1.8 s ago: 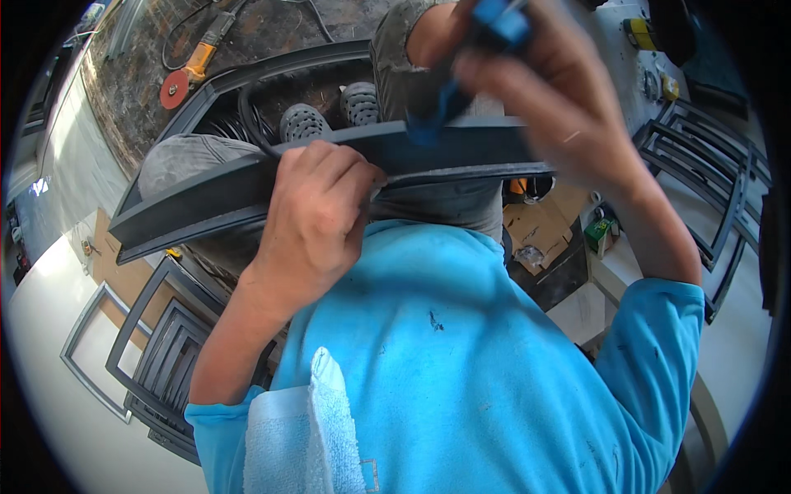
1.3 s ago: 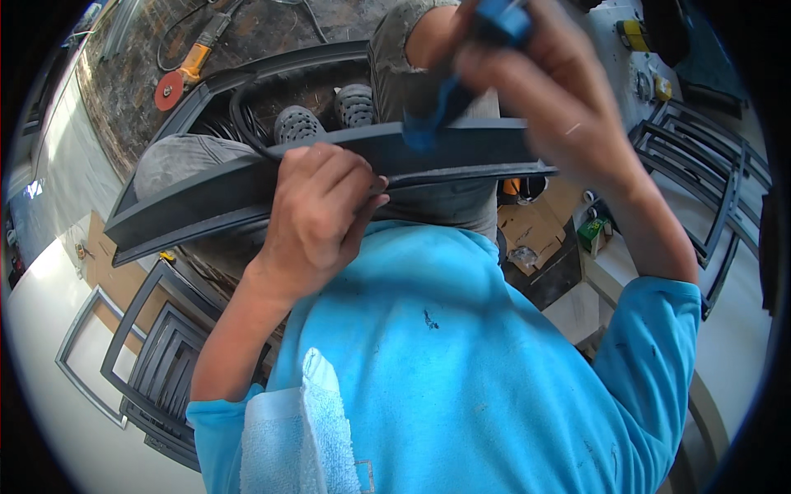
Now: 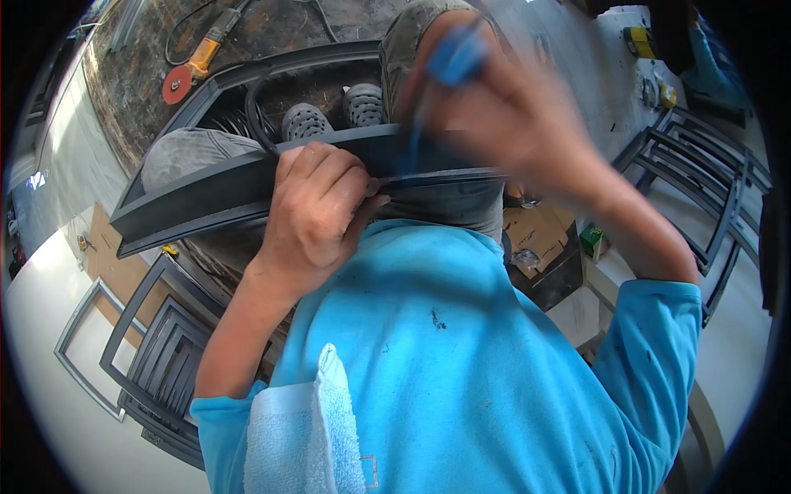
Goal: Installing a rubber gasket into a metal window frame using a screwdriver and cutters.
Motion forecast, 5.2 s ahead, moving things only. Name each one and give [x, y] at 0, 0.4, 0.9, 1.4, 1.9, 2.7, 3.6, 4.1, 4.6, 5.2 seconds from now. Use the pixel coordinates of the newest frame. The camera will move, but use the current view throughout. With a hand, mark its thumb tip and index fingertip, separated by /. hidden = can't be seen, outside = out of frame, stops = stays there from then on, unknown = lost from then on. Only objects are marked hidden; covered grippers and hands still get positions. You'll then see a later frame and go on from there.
blue and black screwdriver: [452, 62] [479, 22] [413, 37] [388, 65] [385, 54] [360, 100] [353, 63] [442, 2] [442, 26] [444, 27]
black rubber gasket strip: [269, 146] [263, 147] [246, 152] [239, 155] [237, 156] [225, 160] [208, 166] [219, 164] [235, 162] [242, 159]
dark gray metal window frame: [368, 148] [364, 152] [351, 154] [342, 156] [342, 158] [321, 161] [306, 164] [324, 160] [340, 154] [332, 152]
left hand: [375, 200]/[367, 188] [367, 202]/[355, 191] [349, 204]/[337, 191] [338, 207]/[327, 196] [335, 207]/[325, 194] [325, 205]/[309, 197] [304, 207]/[290, 199] [323, 204]/[312, 193] [354, 199]/[344, 190] [340, 205]/[350, 185]
right hand: [446, 80]/[425, 62] [431, 95]/[429, 65] [409, 69]/[421, 56] [384, 98]/[376, 76] [378, 89]/[387, 72] [348, 106]/[348, 83] [345, 92]/[334, 79] [405, 53]/[394, 13] [402, 80]/[407, 64] [421, 56]/[400, 37]

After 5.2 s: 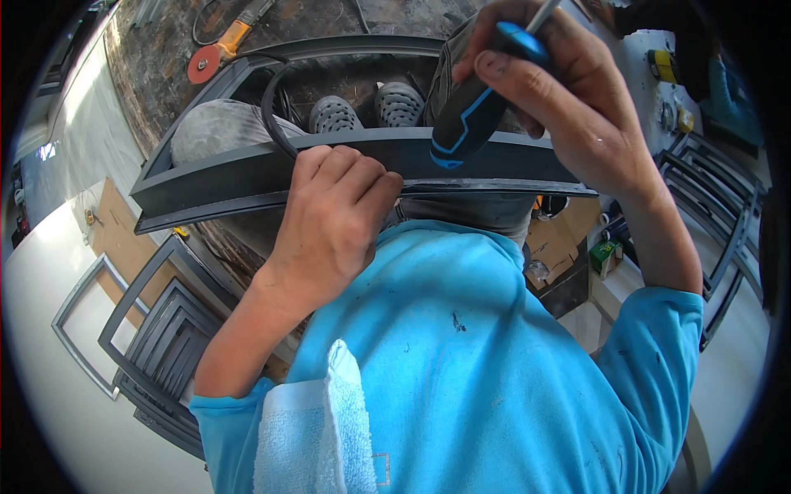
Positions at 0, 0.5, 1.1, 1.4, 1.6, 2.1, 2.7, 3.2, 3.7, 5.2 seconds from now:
blue and black screwdriver: [515, 47] [453, 87] [472, 44] [466, 53] [472, 76] [467, 85] [470, 73] [468, 45] [454, 51] [432, 52]
black rubber gasket strip: [284, 146] [269, 146] [272, 143] [274, 132] [286, 147] [296, 156] [298, 161] [294, 157] [288, 155] [266, 152]
dark gray metal window frame: [383, 149] [379, 151] [370, 152] [372, 146] [378, 151] [378, 151] [378, 151] [378, 151] [378, 151] [346, 160]
left hand: [381, 202]/[395, 184] [378, 203]/[382, 184] [373, 200]/[381, 183] [368, 193]/[382, 182] [371, 208]/[388, 189] [364, 205]/[386, 180] [372, 213]/[388, 187] [360, 208]/[375, 185] [353, 206]/[362, 186] [332, 206]/[337, 189]
right hand: [493, 71]/[470, 48] [435, 104]/[421, 83] [444, 79]/[434, 53] [442, 70]/[442, 54] [453, 93]/[443, 73] [441, 104]/[442, 88] [437, 107]/[437, 84] [423, 97]/[422, 69] [421, 75]/[426, 63] [392, 95]/[384, 74]

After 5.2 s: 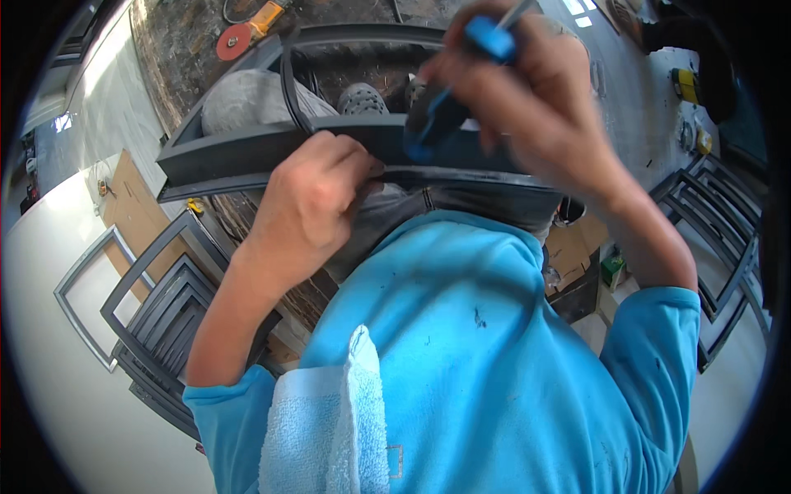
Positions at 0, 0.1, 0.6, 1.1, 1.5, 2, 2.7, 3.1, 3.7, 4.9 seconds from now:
blue and black screwdriver: [486, 43] [535, 21] [522, 51] [505, 165] [466, 184] [555, 60] [479, 39] [472, 39] [488, 15] [463, 34]
black rubber gasket strip: [303, 125] [304, 124] [319, 104] [306, 112] [296, 109] [306, 121] [293, 116] [289, 116] [269, 120] [254, 127]
dark gray metal window frame: [387, 140] [392, 141] [405, 136] [422, 140] [403, 139] [406, 146] [401, 143] [390, 140] [384, 142] [380, 142]
left hand: [365, 186]/[372, 169] [362, 184]/[370, 168] [391, 178]/[401, 169] [403, 169]/[406, 167] [376, 174]/[394, 167] [392, 181]/[394, 173] [377, 184]/[380, 172] [372, 184]/[373, 174] [353, 178]/[346, 177] [342, 184]/[341, 173]
right hand: [445, 78]/[437, 58] [470, 41]/[459, 25] [508, 62]/[506, 45] [501, 187]/[490, 162] [470, 195]/[447, 171] [494, 93]/[482, 59] [464, 56]/[466, 31] [442, 65]/[432, 42] [426, 54]/[420, 46] [463, 39]/[448, 43]

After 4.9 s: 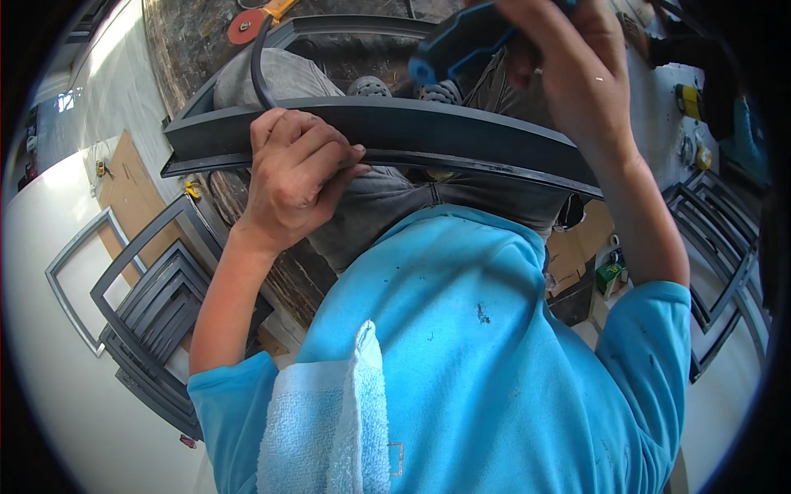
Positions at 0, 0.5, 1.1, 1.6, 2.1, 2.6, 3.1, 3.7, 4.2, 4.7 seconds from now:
blue and black screwdriver: [488, 27] [470, 26] [491, 42] [544, 210] [541, 214] [520, 209] [521, 212] [600, 149] [545, 69] [516, 203]
black rubber gasket strip: [267, 103] [265, 102] [265, 103] [281, 112] [298, 109] [294, 107] [290, 107] [299, 108] [287, 114] [253, 127]
left hand: [351, 168]/[353, 155] [350, 169]/[350, 155] [357, 162]/[353, 157] [386, 169]/[385, 154] [399, 168]/[402, 154] [398, 166]/[396, 158] [396, 168]/[392, 158] [400, 171]/[404, 166] [365, 171]/[382, 153] [358, 170]/[362, 151]
right hand: [489, 31]/[472, 35] [417, 53]/[412, 35] [509, 5]/outside [557, 226]/[523, 180] [557, 226]/[511, 175] [542, 218]/[495, 169] [539, 214]/[500, 168] [610, 183]/[576, 116] [535, 82]/[493, 37] [527, 215]/[474, 174]

